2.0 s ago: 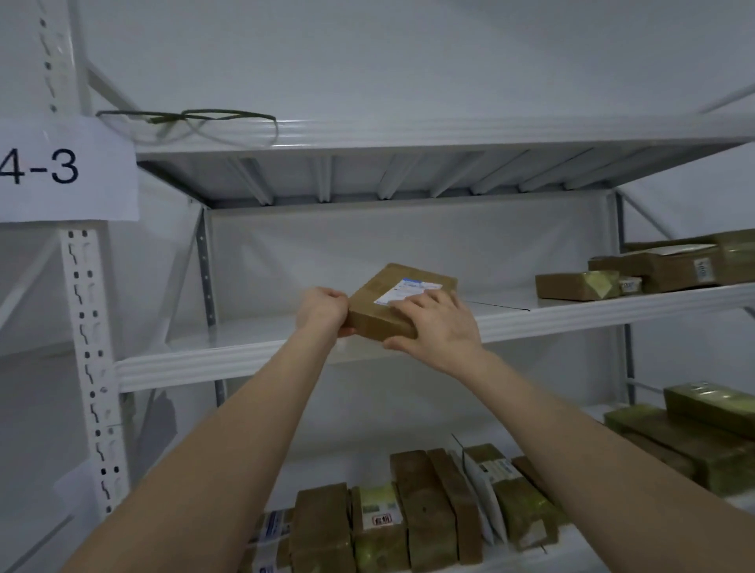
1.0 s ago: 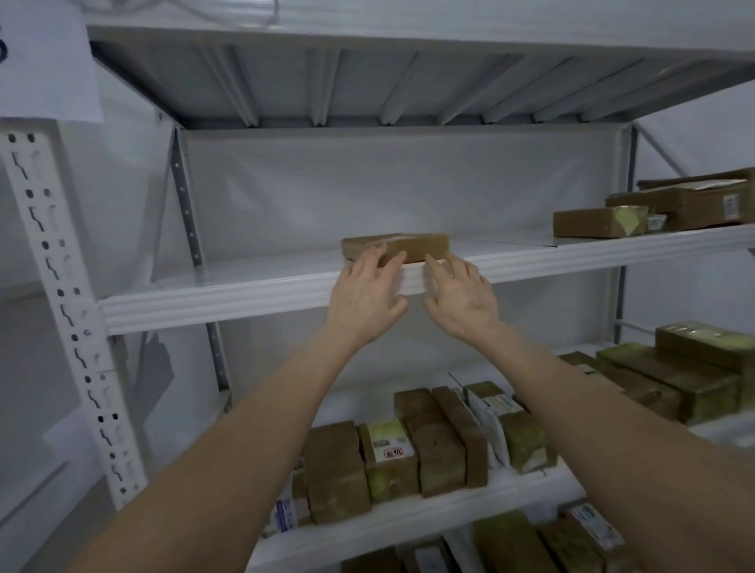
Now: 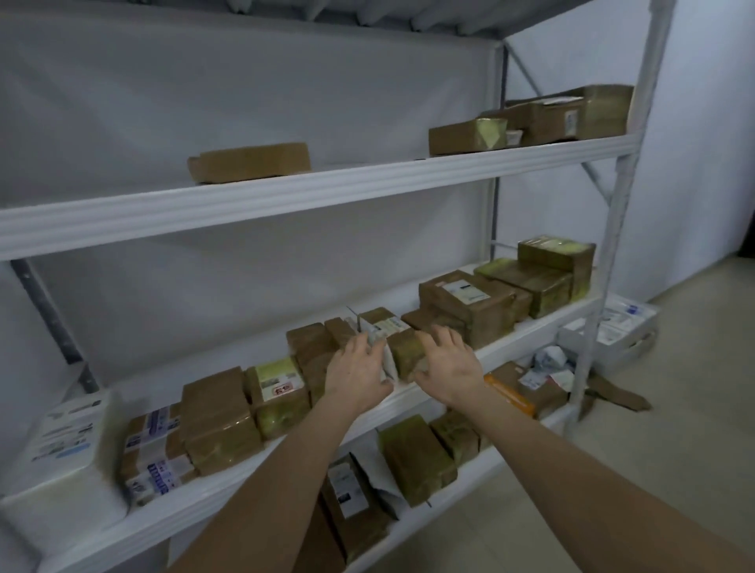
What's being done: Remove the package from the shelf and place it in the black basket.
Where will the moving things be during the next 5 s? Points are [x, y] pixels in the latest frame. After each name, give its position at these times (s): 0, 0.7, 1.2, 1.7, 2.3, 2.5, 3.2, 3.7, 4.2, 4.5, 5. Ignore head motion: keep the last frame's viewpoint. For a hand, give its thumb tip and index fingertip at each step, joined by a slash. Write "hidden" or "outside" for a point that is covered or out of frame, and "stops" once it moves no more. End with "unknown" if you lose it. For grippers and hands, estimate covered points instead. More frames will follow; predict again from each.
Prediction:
long box wrapped in yellow tape: [526, 285] [526, 285] [526, 285] [526, 285] [526, 285] [535, 294] [528, 276] [516, 249] [519, 248] [528, 247] [545, 259]
left hand: [394, 377]/[384, 332] [563, 308]/[554, 281] [564, 283]/[557, 259] [556, 291]/[548, 270] [551, 286]/[537, 275] [554, 292]/[551, 295] [549, 262]/[530, 263] [539, 252]/[515, 244] [534, 258]/[528, 239] [538, 247]/[526, 234] [552, 259]/[548, 252]
right hand: [411, 368]/[417, 330] [568, 309]/[568, 283] [583, 266]/[581, 242] [579, 261]/[566, 250] [580, 265]/[584, 260] [581, 279]/[591, 285] [577, 263]/[577, 266] [570, 262]/[560, 258] [573, 255]/[561, 240] [583, 242]/[573, 242] [617, 244]/[608, 264]

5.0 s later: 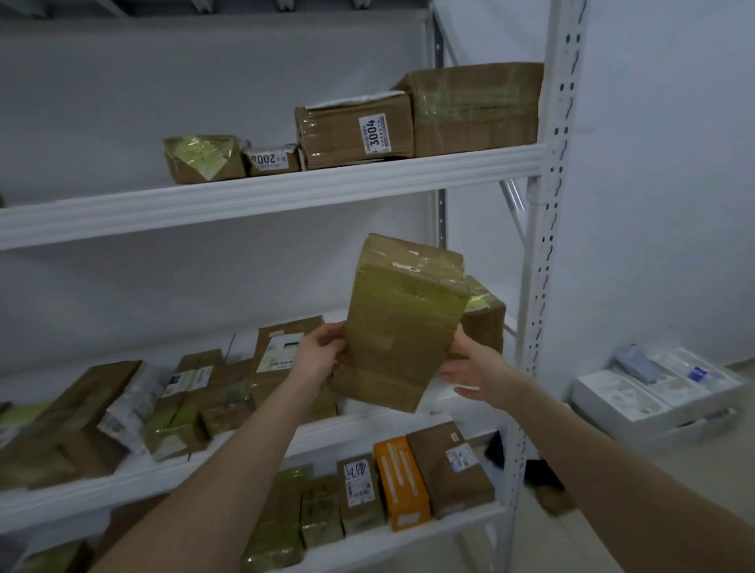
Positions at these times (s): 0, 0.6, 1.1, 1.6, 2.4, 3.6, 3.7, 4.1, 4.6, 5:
long box wrapped in yellow tape: [401, 323] [422, 398] [402, 411] [405, 416] [426, 448] [266, 505] [222, 528] outside outside outside
left hand: [338, 337]/[345, 325] [355, 423]/[369, 387] [371, 435]/[356, 413] [377, 453]/[349, 410] [382, 430]/[384, 355] [219, 565]/[206, 529] outside/[154, 560] outside outside outside
right hand: [449, 328]/[442, 355] [480, 393]/[455, 422] [451, 434]/[440, 441] [442, 447]/[436, 425] [425, 468]/[441, 400] [291, 522]/[296, 489] [246, 546]/[249, 510] outside outside outside

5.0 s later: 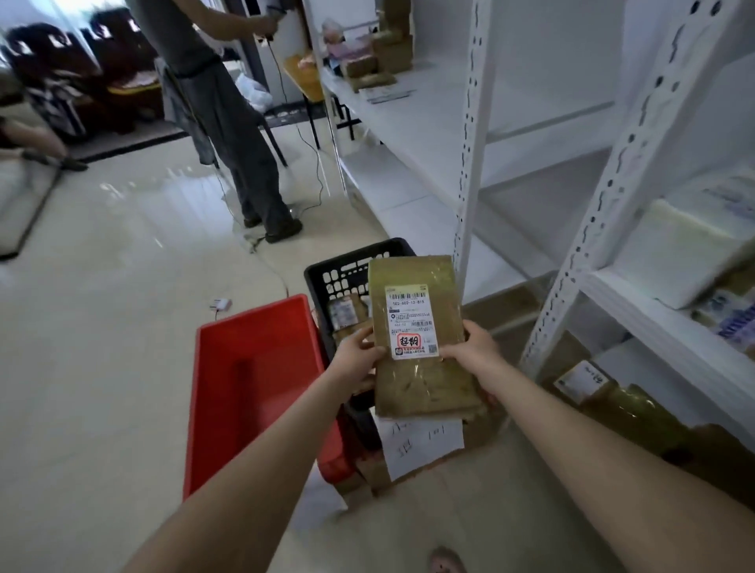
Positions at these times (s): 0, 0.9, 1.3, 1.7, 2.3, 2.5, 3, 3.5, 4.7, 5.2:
long box wrapped in yellow tape: [421, 337] [390, 328] [387, 296] stops
left hand: [384, 349]/[376, 326] [358, 320]/[357, 311] [385, 311]/[367, 289] [386, 327]/[382, 292] [429, 333]/[446, 292] [488, 353]/[520, 315] outside unknown
right hand: [432, 351]/[445, 326] [386, 313]/[399, 308] [384, 322]/[395, 291] [408, 324]/[399, 296] [450, 341]/[469, 317] [528, 383]/[552, 351] outside unknown

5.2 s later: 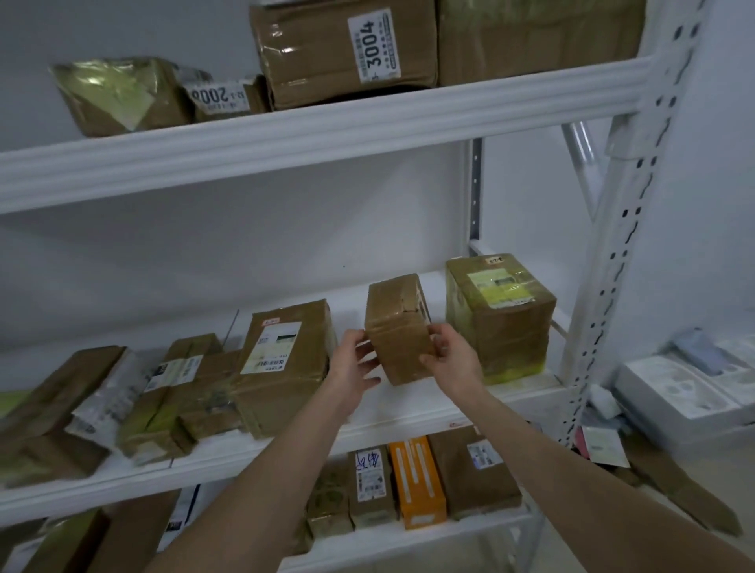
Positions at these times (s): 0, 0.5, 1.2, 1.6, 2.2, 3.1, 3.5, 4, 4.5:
small brown box with orange-marked label: [399, 328] [395, 331] [412, 355] [413, 359] [395, 401] outside outside outside outside
left hand: [366, 332]/[380, 336] [394, 341]/[375, 324] [403, 361]/[384, 342] [400, 368]/[388, 350] [379, 420]/[376, 397] outside outside outside outside
right hand: [421, 356]/[421, 330] [416, 327]/[415, 325] [433, 354]/[432, 333] [436, 359]/[438, 337] [418, 400]/[416, 389] outside/[90, 569] outside outside outside

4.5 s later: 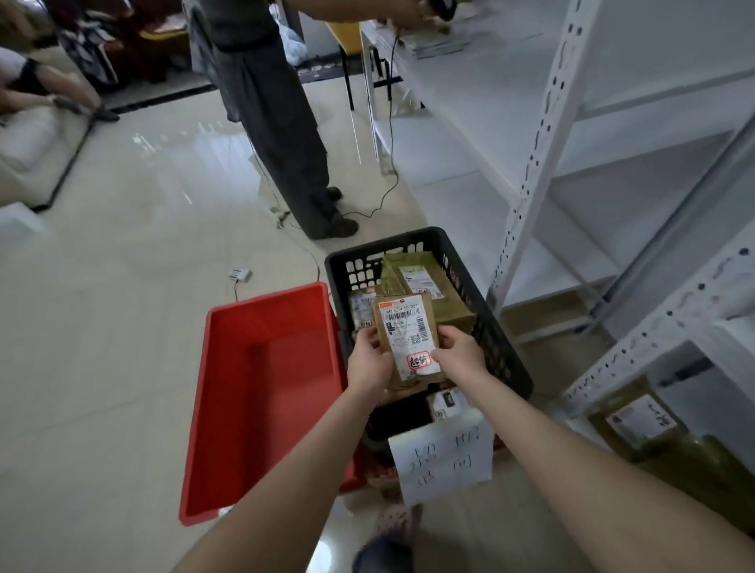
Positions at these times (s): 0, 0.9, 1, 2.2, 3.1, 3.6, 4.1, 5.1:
small brown box with orange-marked label: [408, 340] [366, 298] [366, 298] [366, 298] hidden hidden hidden hidden
left hand: [389, 351]/[377, 327] [372, 322]/[372, 298] [374, 324]/[375, 298] outside unknown
right hand: [431, 348]/[432, 326] [396, 317]/[389, 297] [396, 316]/[390, 298] outside unknown

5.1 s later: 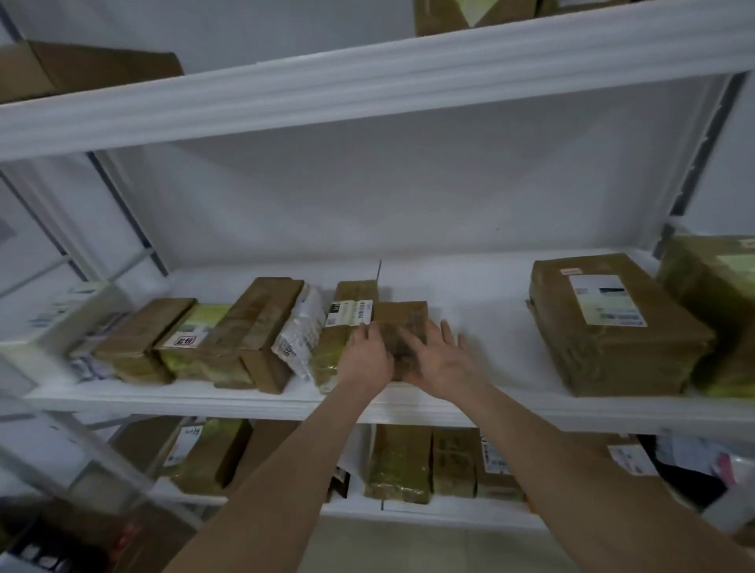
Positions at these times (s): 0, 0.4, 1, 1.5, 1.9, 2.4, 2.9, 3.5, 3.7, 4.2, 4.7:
small brown box with 010 label: [401, 337] [448, 351] [456, 328] [476, 334] [473, 332] [455, 359] [462, 361] [444, 351] [448, 366] [456, 356] [438, 350]
left hand: [385, 349]/[373, 319] [425, 344]/[409, 325] [416, 321]/[425, 314] [442, 329]/[443, 316] [454, 325]/[447, 321] [446, 354]/[431, 340] [492, 382]/[442, 341] [426, 349]/[416, 349] [431, 361]/[432, 346] [433, 381]/[425, 337] [422, 376]/[404, 340]
right hand: [396, 372]/[401, 325] [453, 352]/[453, 353] [496, 319]/[480, 333] [520, 326]/[506, 335] [495, 347]/[504, 326] [473, 363]/[476, 346] [479, 341]/[482, 321] [453, 359]/[463, 323] [440, 374]/[447, 346] [478, 382]/[479, 346] [457, 382]/[472, 335]

